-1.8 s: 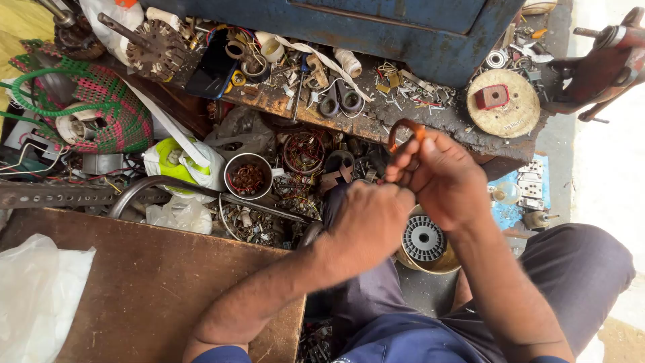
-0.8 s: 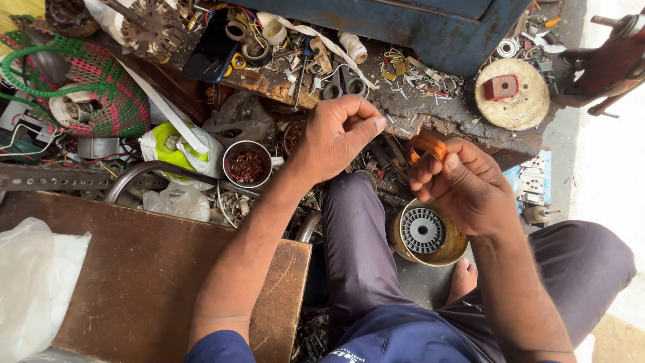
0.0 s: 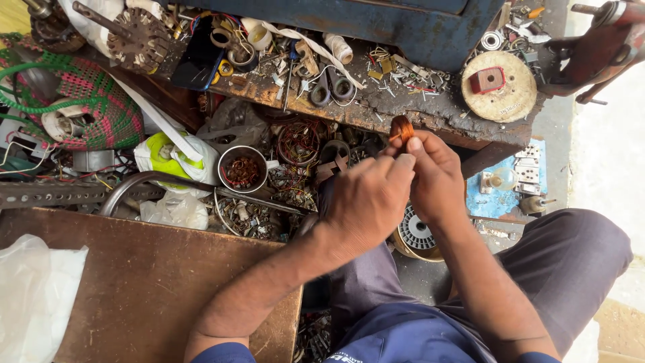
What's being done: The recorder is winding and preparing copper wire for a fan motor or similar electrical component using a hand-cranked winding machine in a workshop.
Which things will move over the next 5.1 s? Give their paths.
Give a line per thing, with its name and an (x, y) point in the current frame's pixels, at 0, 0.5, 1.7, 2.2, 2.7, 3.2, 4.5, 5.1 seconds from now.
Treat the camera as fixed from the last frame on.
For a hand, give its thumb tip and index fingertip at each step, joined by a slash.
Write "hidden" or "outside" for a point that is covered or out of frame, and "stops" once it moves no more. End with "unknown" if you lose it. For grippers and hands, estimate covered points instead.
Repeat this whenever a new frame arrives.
copper wire coil: (401, 131) (406, 139) (290, 127) (295, 137) (296, 137) (300, 141) (321, 107) (324, 115)
piece of white thread: (346, 102) (346, 102) (346, 102) (346, 102) (346, 102) (346, 102) (332, 97) (329, 98)
left hand: (410, 176)/(405, 170) (421, 189)/(410, 181) (285, 112)/(286, 106) (296, 121)/(299, 114) (294, 123)/(300, 115) (300, 128)/(304, 120) (322, 88)/(326, 80) (320, 92)/(319, 90)
right hand: (413, 141)/(398, 143) (431, 134)/(414, 140) (306, 98)/(296, 86) (310, 90)/(308, 83) (329, 66)/(320, 65) (334, 67)/(335, 66) (333, 92)/(327, 85) (334, 110)/(332, 102)

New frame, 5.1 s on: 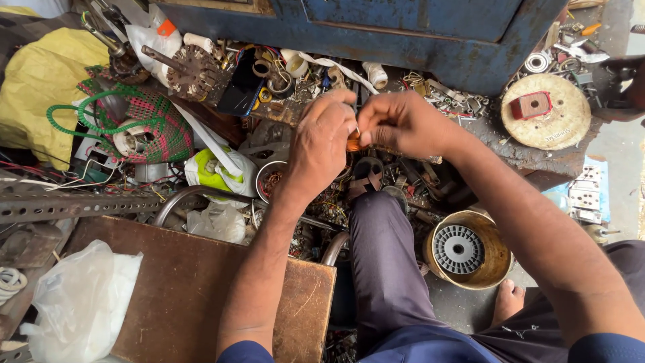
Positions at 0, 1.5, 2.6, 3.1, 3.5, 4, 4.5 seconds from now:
piece of white thread: (357, 129) hidden (350, 119) (353, 118) (354, 123) (356, 100) (349, 110)
left hand: (350, 120)/(349, 119) (357, 118)/(359, 113) (350, 111)/(345, 112) (350, 112)/(343, 110) (354, 115)/(348, 114) (347, 107)/(337, 85) (350, 111)/(341, 101)
right hand: (364, 136)/(362, 128) (363, 119)/(365, 104) (364, 114)/(359, 113) (369, 99)/(371, 103) (368, 118)/(364, 120) (362, 105)/(359, 110) (361, 110)/(367, 105)

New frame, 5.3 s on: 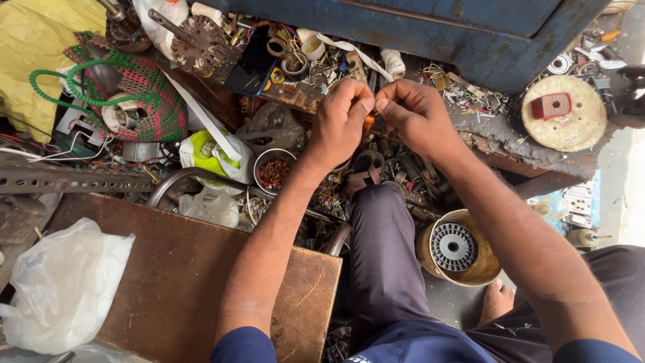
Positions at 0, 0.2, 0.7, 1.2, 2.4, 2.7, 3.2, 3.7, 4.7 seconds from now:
copper wire coil: (368, 121) (378, 118) (371, 117) (378, 109) (368, 128) (367, 128) (374, 121) stops
left hand: (369, 98)/(366, 98) (371, 98)/(370, 81) (354, 89)/(354, 95) (367, 101)/(368, 105) (366, 101)/(367, 99) (365, 100)/(355, 75) (365, 101)/(358, 84) (367, 101)/(358, 85) (362, 98)/(349, 79)
right hand: (379, 102)/(378, 106) (384, 92)/(381, 100) (382, 101)/(383, 104) (387, 100)/(385, 107) (366, 109)/(370, 102) (377, 101)/(374, 105) (376, 102)/(376, 98) (378, 99)/(382, 91) (378, 108)/(377, 109)

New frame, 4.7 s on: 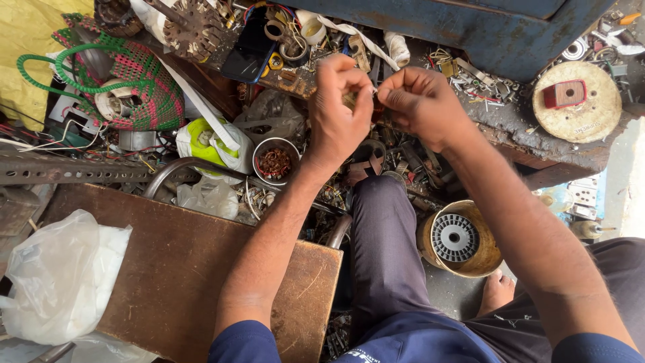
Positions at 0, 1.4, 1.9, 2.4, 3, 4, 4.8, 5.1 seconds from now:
copper wire coil: (377, 107) (378, 139) (390, 107) (394, 111) (400, 116) (400, 118) (354, 130) (344, 138)
piece of white thread: (374, 90) hidden (370, 85) (376, 92) (384, 105) (383, 109) (371, 104) (363, 120)
orange-handled scissors: hidden hidden hidden (630, 7) (391, 168) (394, 148) (420, 174) (459, 166)
left hand: (367, 84)/(353, 63) (386, 126)/(386, 122) (369, 86)/(373, 89) (372, 88)/(377, 93) (380, 101)/(383, 101) (387, 111)/(388, 112) (366, 117)/(364, 96) (340, 125)/(348, 101)
right hand: (383, 94)/(382, 96) (437, 63)/(432, 53) unknown

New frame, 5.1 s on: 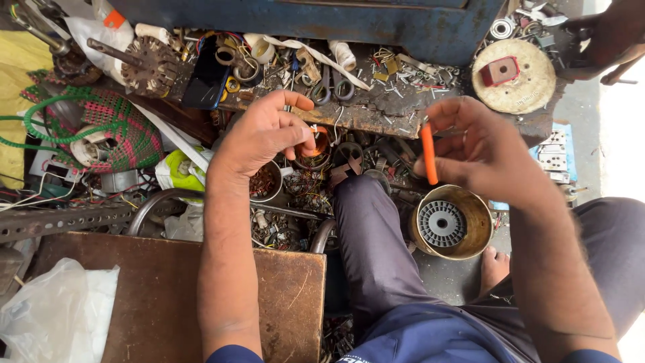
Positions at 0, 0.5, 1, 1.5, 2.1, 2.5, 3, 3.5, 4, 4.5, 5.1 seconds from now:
copper wire coil: (313, 144) (338, 146) (330, 150) (338, 124) (382, 98) (415, 90) (446, 67) (447, 84) outside hidden hidden
piece of white thread: (328, 123) (333, 118) (332, 124) (327, 111) (355, 96) hidden hidden hidden (329, 121) stops
orange-handled scissors: (428, 149) (377, 187) (388, 172) (410, 106) (428, 76) stops
red former block: (500, 72) (500, 72) (500, 72) (500, 72) (500, 72) (500, 72) (500, 72) (500, 72) (500, 72) (500, 72) (436, 60)
left hand: (305, 133)/(310, 107) (320, 136)/(331, 108) (313, 141)/(326, 110) (307, 114)/(318, 88) (353, 107)/(359, 73) (350, 69)/(339, 42) (365, 94)/(342, 48) (420, 101)/(416, 95) (317, 10)/(318, 21) outside (501, 94)/(520, 63)
right hand: (427, 166)/(427, 116) (395, 204)/(357, 185) (401, 187)/(369, 163) (416, 106)/(418, 95) (400, 104)/(388, 99) (435, 90)/(431, 99) (461, 67)/(456, 80) (441, 138)/(452, 88) (483, 145)/(486, 8) (518, 204)/(512, 173) (569, 57)/(592, 40)

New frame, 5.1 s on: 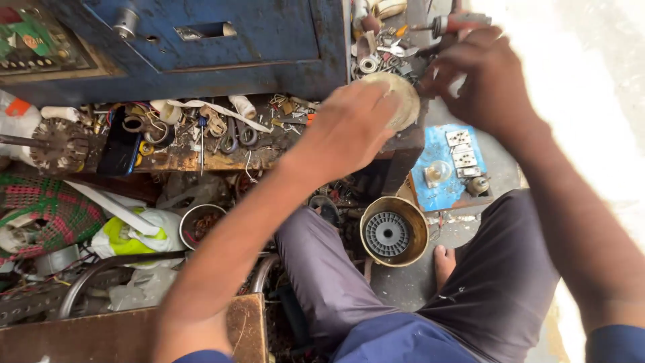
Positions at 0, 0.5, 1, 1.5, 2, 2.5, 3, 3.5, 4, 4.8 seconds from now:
red former block: (323, 101) (302, 98) (306, 115) (306, 115) (304, 107) (354, 73) (416, 30) (412, 34) (412, 33) (420, 24)
cream round disc: (391, 101) (370, 98) (387, 37) (425, 26) (429, 31) (428, 32) (424, 30) (424, 30) (425, 30) (430, 24)
cream round disc: hidden hidden (386, 99) (386, 99) (386, 99) (386, 99) (387, 100) (387, 26) (399, 26) (408, 26)
left hand: (384, 126)/(388, 99) (318, 109)/(316, 103) (388, 74)/(370, 35) (428, 75)/(418, 9) (316, 111)/(316, 111) (408, 45)/(401, 10) (411, 114)/(390, 77) (401, 38)/(389, 29) (392, 59)/(403, 18) (406, 37)/(406, 20)
right hand: (438, 83)/(448, 69) (361, 137)/(378, 61) (402, 63)/(393, 44) (429, 60)/outside (429, 65)/outside (425, 64)/outside (422, 65)/outside (420, 68)/outside (413, 72)/outside (410, 74)/outside

